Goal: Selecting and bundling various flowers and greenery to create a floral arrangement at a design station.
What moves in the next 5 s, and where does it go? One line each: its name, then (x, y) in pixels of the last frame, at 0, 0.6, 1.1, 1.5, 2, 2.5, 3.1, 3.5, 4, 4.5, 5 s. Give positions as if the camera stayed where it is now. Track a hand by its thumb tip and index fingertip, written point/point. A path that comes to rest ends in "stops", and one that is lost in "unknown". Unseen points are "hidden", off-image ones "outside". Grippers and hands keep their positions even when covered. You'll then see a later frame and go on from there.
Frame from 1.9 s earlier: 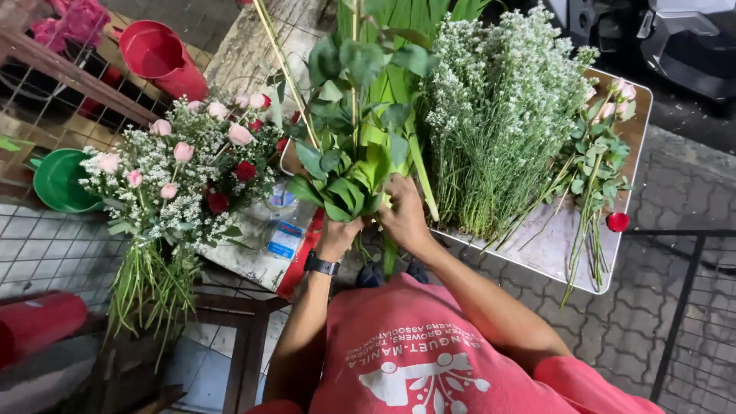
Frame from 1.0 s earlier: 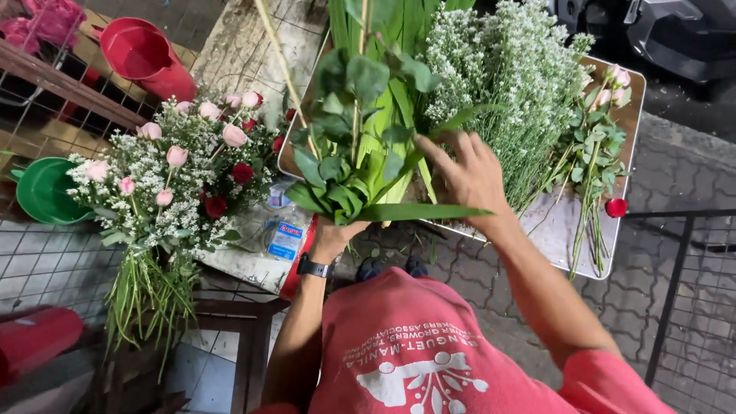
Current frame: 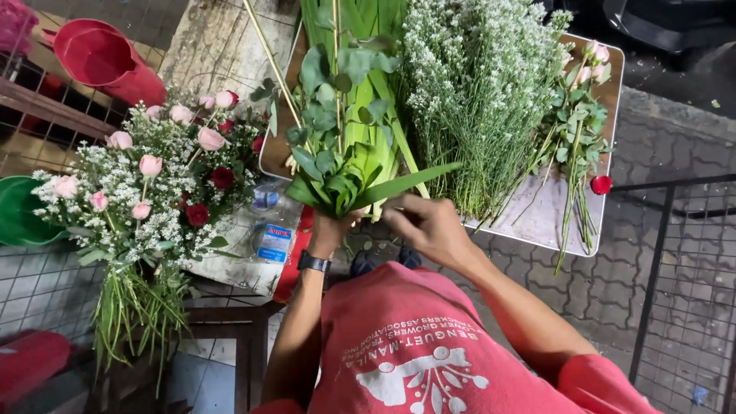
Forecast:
bouquet of pink roses and folded green leaves: (339, 149) (333, 158) (346, 150) (330, 157) (345, 162) (364, 179) (382, 167) (381, 145) (351, 173) (337, 178) (335, 151)
long green leaf: (403, 184) (364, 208) hidden hidden hidden hidden hidden hidden hidden hidden hidden
long-stemmed pink rose: hidden hidden hidden hidden hidden (572, 114) (589, 99) (594, 49) (578, 113) hidden hidden
left hand: (365, 203)/(356, 209) (350, 214)/(346, 209) (364, 203)/(358, 192) (374, 217)/(357, 194) (395, 219)/(384, 209) (424, 231)/(414, 225) (428, 219)/(420, 220) (423, 194)/(417, 207) (404, 220)/(398, 238) (391, 222)/(386, 236) (383, 207)/(377, 220)
right hand: (386, 217)/(381, 212) (378, 211)/(383, 227) (384, 212)/(398, 227) (417, 221)/(422, 239) (550, 207)/(544, 212) (555, 145)/(552, 148) (576, 127)/(574, 127) (555, 130)/(557, 118) (538, 147)/(545, 139) (444, 160)/(451, 173) (536, 153)/(539, 154)

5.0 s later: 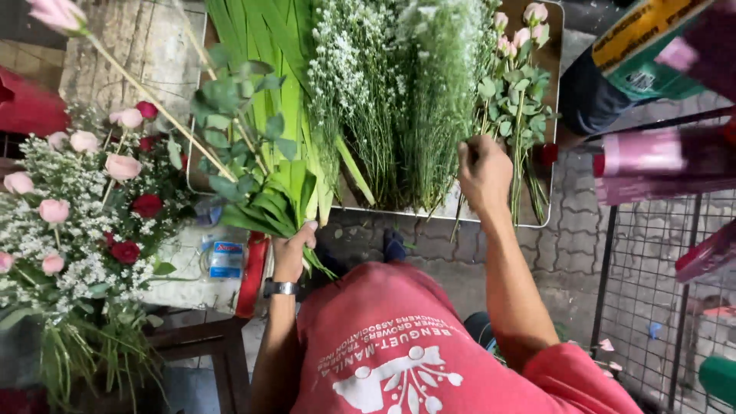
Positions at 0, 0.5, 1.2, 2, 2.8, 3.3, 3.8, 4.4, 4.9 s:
bouquet of pink roses and folded green leaves: (253, 173) (276, 139) (284, 138) (286, 140) (289, 140) (284, 138) (280, 141) (248, 145) (245, 159)
white aster sprig: (443, 80) (440, 87) (414, 66) (419, 68) (259, 103) hidden hidden hidden hidden
left hand: (316, 223)/(311, 238) (322, 199)/(318, 209) (329, 192)/(330, 204) (335, 195)/(332, 207) (335, 196)/(337, 209) (335, 188)/(332, 189) (344, 199)/(340, 199) (312, 205)/(308, 198) (321, 211)/(305, 198)
right hand: (462, 148)/(467, 148) (472, 147)/(485, 144) (445, 151)/(451, 136) (449, 175)/(446, 174) (328, 168)/(327, 156) (331, 212)/(324, 200) (327, 219)/(333, 218) (322, 249)/(312, 236) (387, 263)/(386, 255)

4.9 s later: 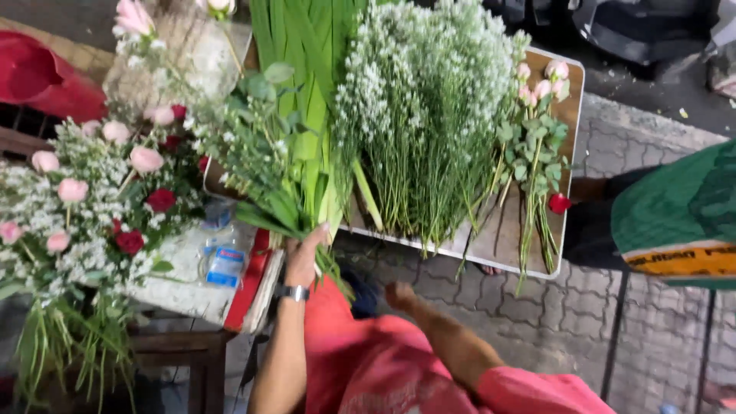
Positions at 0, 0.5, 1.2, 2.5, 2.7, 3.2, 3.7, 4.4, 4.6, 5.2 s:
bouquet of pink roses and folded green leaves: (259, 161) (271, 175) (262, 174) (295, 161) (302, 156) (294, 137) (287, 127) (326, 129) (332, 133) (323, 129)
white aster sprig: hidden hidden hidden hidden hidden hidden hidden (340, 52) (317, 54) hidden
left hand: (327, 223)/(312, 209) (347, 236)/(339, 255) (339, 240)/(333, 251) (352, 220)/(340, 214) (357, 225)/(341, 214) (339, 211)/(337, 215) (329, 196)/(328, 201) (367, 207)/(361, 219) (370, 213)/(364, 220) (362, 203)/(361, 220)
right hand: (387, 292)/(387, 284) (405, 296)/(410, 279) (395, 293)/(389, 295) (452, 181)/(471, 173) (461, 194)/(480, 186) (332, 250)/(336, 242) (323, 239)/(324, 237) (375, 163)/(365, 161) (381, 187)/(380, 193) (391, 182)/(392, 176)

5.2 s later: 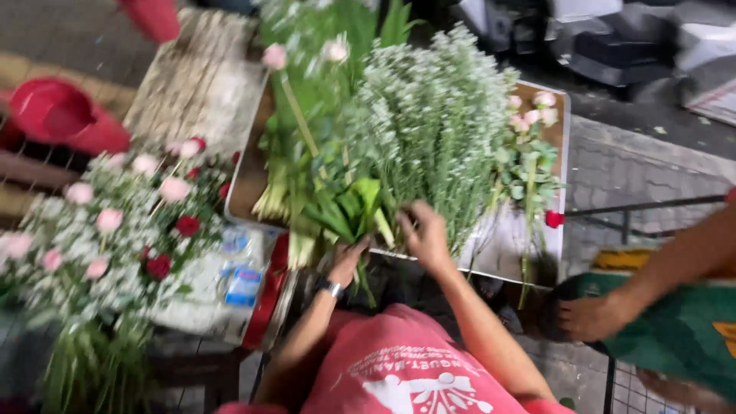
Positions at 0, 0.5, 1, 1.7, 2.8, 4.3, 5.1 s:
bouquet of pink roses and folded green leaves: (333, 167) (337, 163) (338, 163) (322, 176) (325, 165) (315, 179) (304, 193)
left hand: (370, 232)/(369, 248) (370, 234)/(366, 234) (374, 240)/(366, 234) (356, 249)/(341, 267) (357, 243)/(346, 233) (358, 248)/(352, 271) (358, 251)/(357, 277)
right hand: (398, 215)/(398, 210) (364, 269)/(365, 264) (358, 272)/(360, 268) (425, 216)/(444, 224) (361, 244)/(363, 238) (423, 241)/(428, 246) (473, 195)/(475, 202)

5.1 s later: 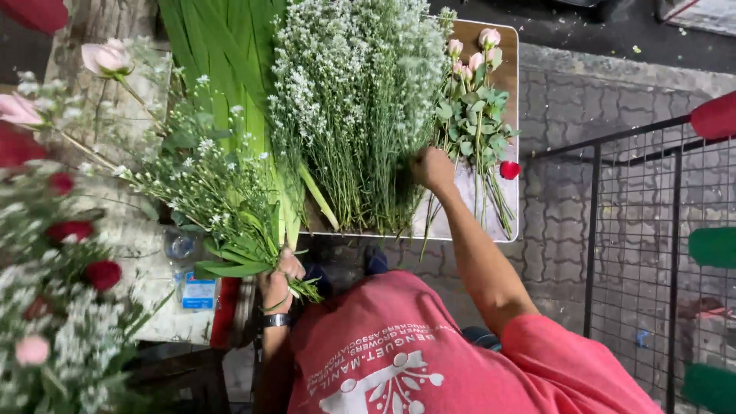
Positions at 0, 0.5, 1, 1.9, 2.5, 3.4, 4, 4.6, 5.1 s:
bouquet of pink roses and folded green leaves: (213, 195) (183, 184) (182, 170) (198, 169) (182, 168) (228, 138) (221, 136) (234, 130) (250, 130)
white aster sprig: (412, 80) (376, 80) hidden hidden hidden hidden hidden hidden hidden
white aster sprig: hidden hidden hidden hidden (382, 111) (384, 110) (253, 137) hidden hidden
left hand: (288, 246)/(290, 273) (259, 244)/(258, 272) (265, 234)/(267, 262) (262, 231)/(256, 256) (252, 231)/(249, 256) (281, 213)/(277, 229) (249, 197)/(270, 226) (262, 211)/(275, 212) (305, 223)/(299, 221)
right hand: (414, 163)/(418, 169) (370, 164)/(371, 167) (342, 204)/(364, 209) (312, 188)/(322, 172) (369, 190)/(379, 190) (414, 195)/(409, 192) (290, 227)/(298, 234) (291, 244)/(294, 244) (282, 244)/(286, 245)

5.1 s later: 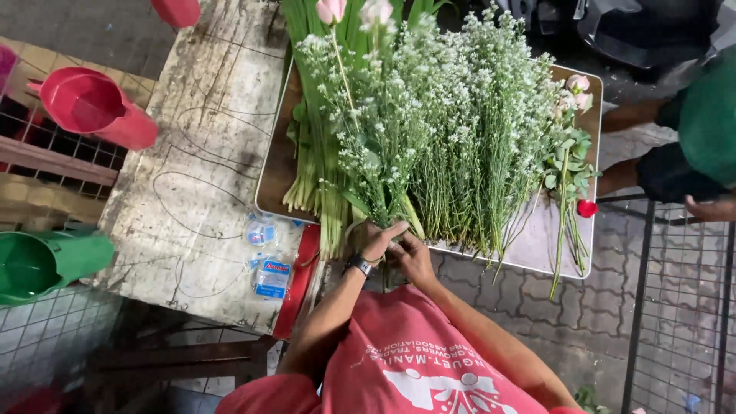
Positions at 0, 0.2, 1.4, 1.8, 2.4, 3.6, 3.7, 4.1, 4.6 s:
bouquet of pink roses and folded green leaves: (374, 132) (370, 135) (375, 154) (363, 182) (345, 252) (379, 162) (378, 158) (365, 154) (361, 170)
long-stemmed pink rose: hidden hidden hidden hidden hidden (618, 113) (602, 109) (372, 166) (508, 132)
left hand: (404, 225)/(393, 223) (402, 224)/(390, 235) (414, 228)/(410, 243) (425, 249)/(416, 259) (412, 286)/(414, 300) (430, 231)/(425, 250) (426, 229)/(420, 249) (406, 245)/(400, 252) (388, 271)/(373, 287)
right hand: (387, 241)/(389, 243) (382, 253)/(392, 253) (413, 261)/(420, 265) (477, 276)/(478, 275) (500, 184)/(521, 159) (612, 191)/(616, 184) (583, 205)/(578, 209) (414, 262)/(406, 264) (530, 223)/(527, 222)

